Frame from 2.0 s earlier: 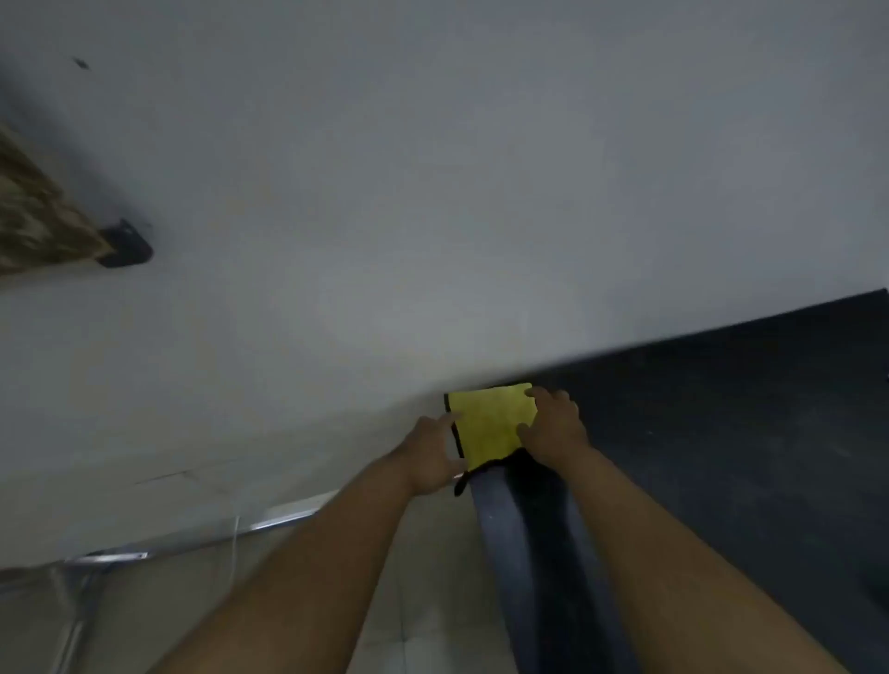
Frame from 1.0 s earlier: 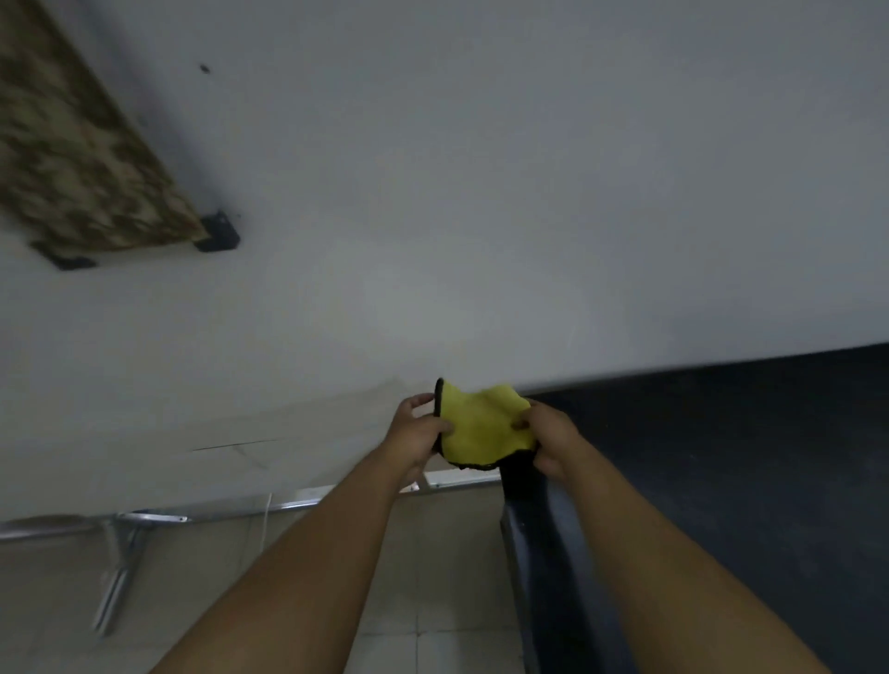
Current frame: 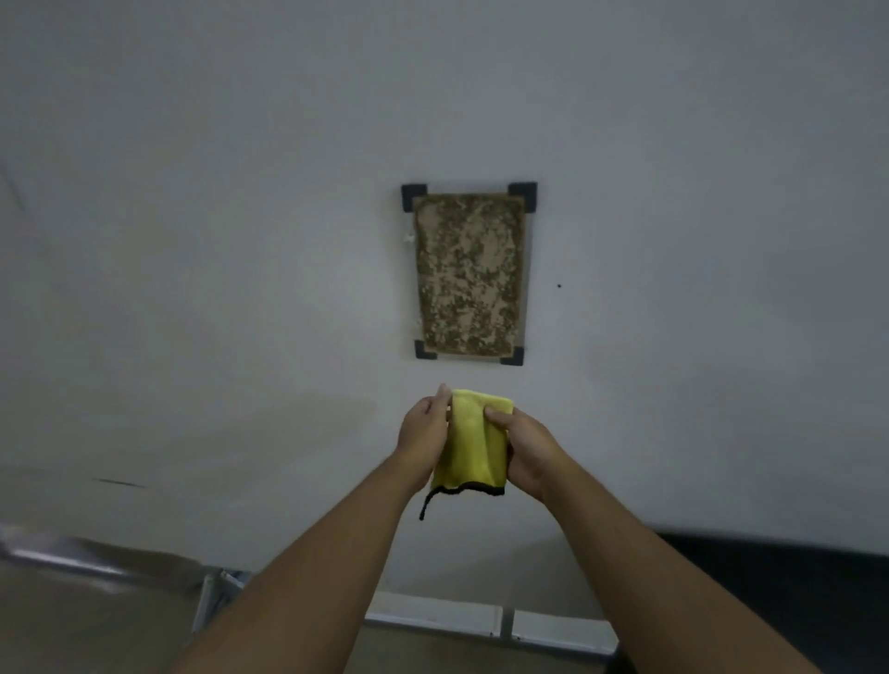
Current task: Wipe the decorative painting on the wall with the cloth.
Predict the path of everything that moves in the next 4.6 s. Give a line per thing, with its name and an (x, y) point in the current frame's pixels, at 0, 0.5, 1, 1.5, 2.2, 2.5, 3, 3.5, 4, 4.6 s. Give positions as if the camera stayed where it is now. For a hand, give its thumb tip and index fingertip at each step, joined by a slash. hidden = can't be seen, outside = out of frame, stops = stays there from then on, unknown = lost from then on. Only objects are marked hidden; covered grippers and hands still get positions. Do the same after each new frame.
yellow cloth with black trim: (472, 442) (416, 433) (418, 394) (456, 291) (427, 225) (423, 228) (439, 211) (415, 241) (459, 225) (472, 230)
left hand: (446, 384)/(453, 404) (417, 374)/(429, 392) (404, 335)/(407, 360) (427, 288)/(403, 199) (423, 268)/(414, 178) (419, 272)/(413, 178) (422, 278)/(412, 179) (421, 268)/(411, 177) (425, 274)/(411, 179) (424, 267)/(410, 179)
right hand: (483, 414)/(476, 410) (412, 387)/(429, 350) (415, 345)/(409, 387) (442, 281)/(448, 276) (434, 239)/(434, 210) (417, 240)/(429, 216) (456, 223)/(451, 189) (418, 250)/(418, 216) (476, 237)/(467, 201) (479, 245)/(476, 211)

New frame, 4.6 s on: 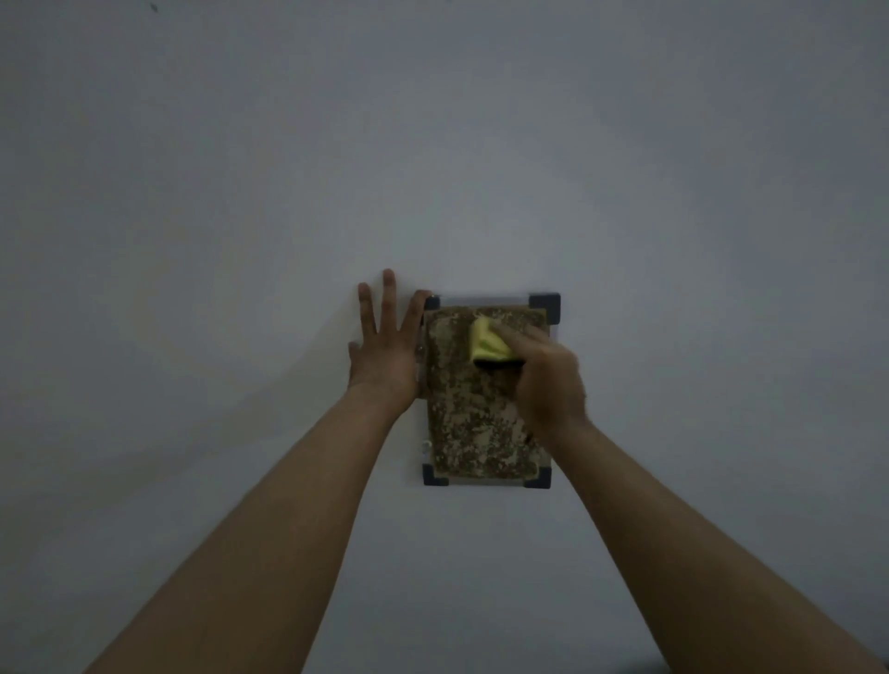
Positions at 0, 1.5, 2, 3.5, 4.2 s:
yellow cloth with black trim: (492, 343) (508, 353) (531, 335) (519, 379) (502, 353)
right hand: (500, 360)/(495, 324) (518, 367)/(511, 330) (546, 352)/(538, 317) (527, 393)/(525, 356) (510, 370)/(513, 340)

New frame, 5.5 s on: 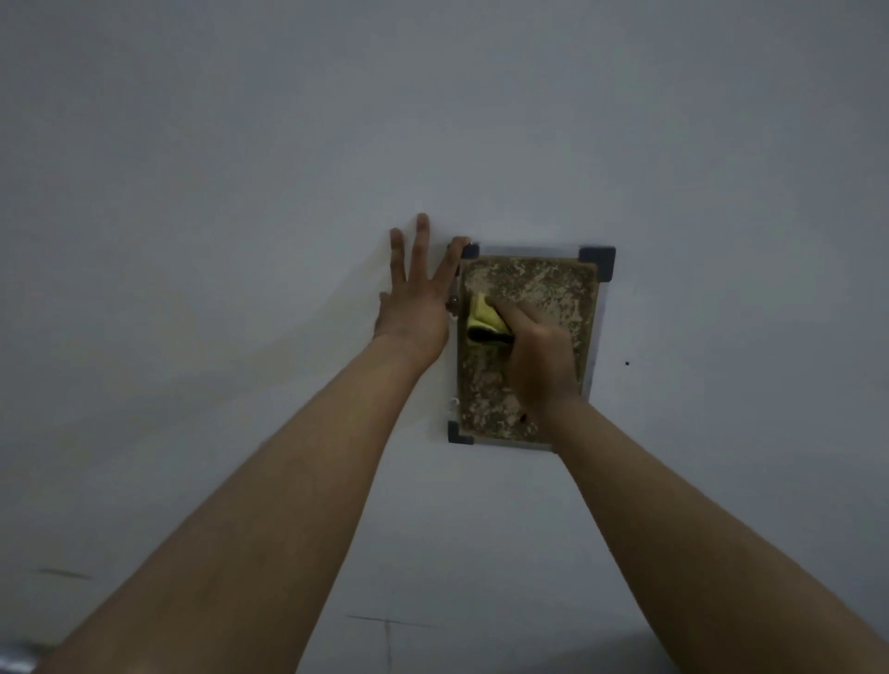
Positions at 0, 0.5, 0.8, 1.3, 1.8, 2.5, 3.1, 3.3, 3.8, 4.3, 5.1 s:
yellow cloth with black trim: (486, 321) (466, 383) (479, 373) (548, 331) (548, 367) (570, 388) (543, 392) (550, 374) (525, 357) (498, 360) (449, 397)
left hand: (414, 314)/(457, 237) (440, 295)/(456, 236) (471, 303)/(457, 237) (458, 329)/(453, 239) (451, 319)/(453, 237) (453, 317)/(453, 238) (450, 318)/(452, 237) (449, 314)/(452, 237) (445, 310)/(451, 237) stops
right hand: (496, 335)/(495, 305) (482, 373)/(462, 355) (497, 377)/(480, 348) (555, 349)/(555, 310) (562, 377)/(548, 352) (578, 404)/(573, 380) (564, 402)/(550, 382) (559, 390)/(557, 374) (535, 373)/(534, 349) (515, 374)/(509, 345) (464, 387)/(457, 375)

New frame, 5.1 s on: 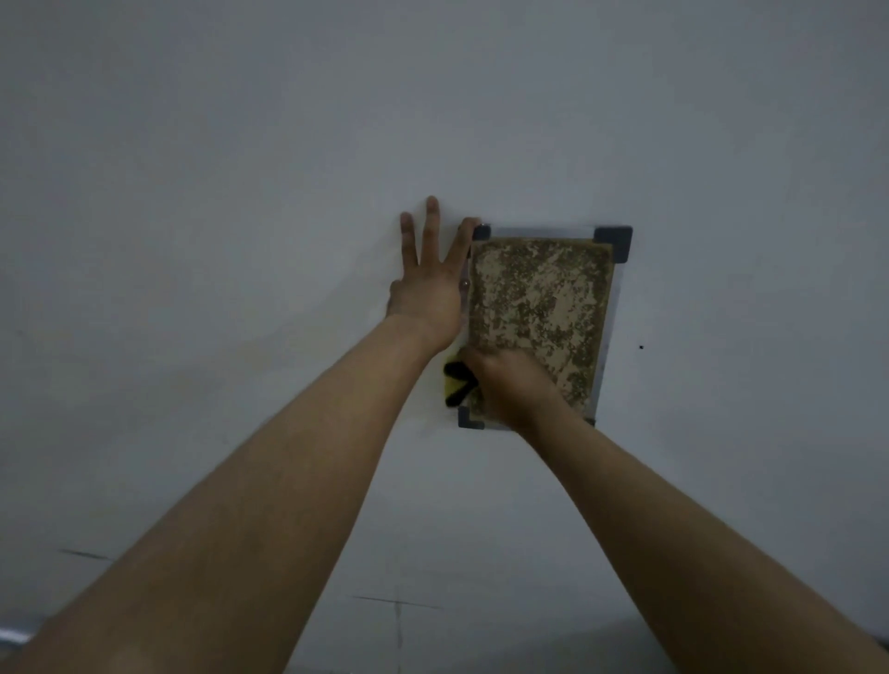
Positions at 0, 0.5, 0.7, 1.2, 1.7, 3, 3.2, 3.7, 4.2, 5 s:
yellow cloth with black trim: (458, 382) (485, 346) (473, 380) (505, 377) (536, 364) (585, 399) (575, 395) (524, 394) (476, 422) (473, 428)
left hand: (452, 292)/(464, 215) (449, 294)/(466, 216) (451, 292)/(464, 216) (454, 295)/(463, 216) (462, 317)/(459, 230) (486, 381)/(464, 272) (487, 368)/(462, 272) (478, 352)/(459, 275) (458, 332)/(456, 276) (466, 346)/(455, 278)
right hand: (474, 372)/(467, 360) (502, 359)/(496, 336) (488, 383)/(482, 365) (519, 386)/(509, 361) (551, 370)/(544, 350) (596, 421)/(593, 391) (585, 419)/(584, 388) (545, 400)/(537, 378) (497, 410)/(487, 400) (492, 415)/(486, 414)

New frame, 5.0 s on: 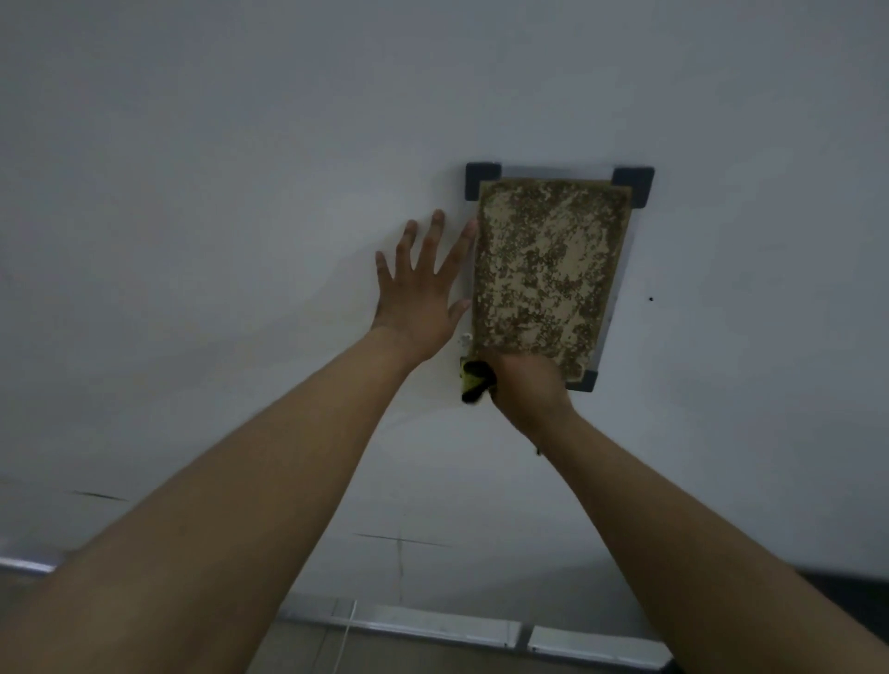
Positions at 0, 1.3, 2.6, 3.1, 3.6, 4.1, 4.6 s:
yellow cloth with black trim: (476, 379) (524, 334) (568, 376) (561, 404) (499, 377) (507, 384) (630, 202)
left hand: (472, 297)/(461, 224) (473, 303)/(460, 231) (475, 317)/(460, 246) stops
right hand: (496, 367)/(490, 366) (541, 358)/(535, 330) (583, 388)/(582, 362) (574, 415)/(568, 387) (509, 391)/(506, 359) (516, 393)/(517, 374) (629, 218)/(653, 189)

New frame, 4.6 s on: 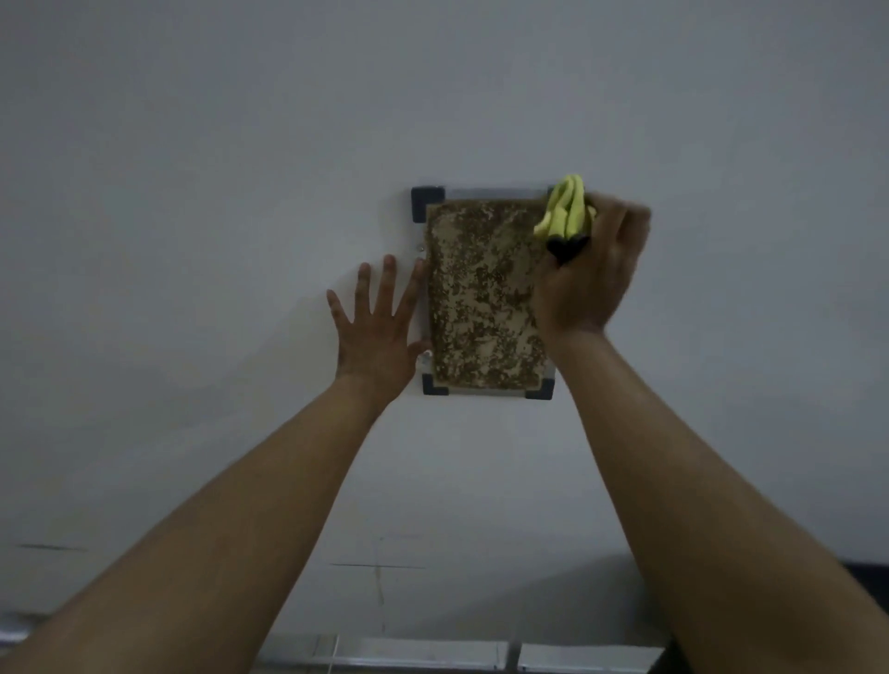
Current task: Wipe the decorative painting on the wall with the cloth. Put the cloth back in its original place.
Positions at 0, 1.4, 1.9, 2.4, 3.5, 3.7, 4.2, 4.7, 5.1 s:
yellow cloth with black trim: (564, 218) (450, 397) (442, 261) (453, 425) (432, 376) (431, 393) (467, 441) (576, 485) (669, 553)
left hand: (431, 338)/(410, 266) (431, 344)/(408, 266) (428, 342)/(395, 266) (425, 346)/(399, 277) (407, 327)/(402, 352) (395, 330)/(388, 346) (436, 410)/(425, 415) (551, 487)/(544, 447) (653, 549)/(628, 517)
right hand: (564, 233)/(584, 206) (470, 405)/(453, 389) (454, 260)/(454, 245) (463, 419)/(447, 410) (456, 353)/(457, 358) (485, 353)/(485, 353) (519, 397)/(543, 399) (617, 465)/(608, 445) (712, 564)/(698, 521)

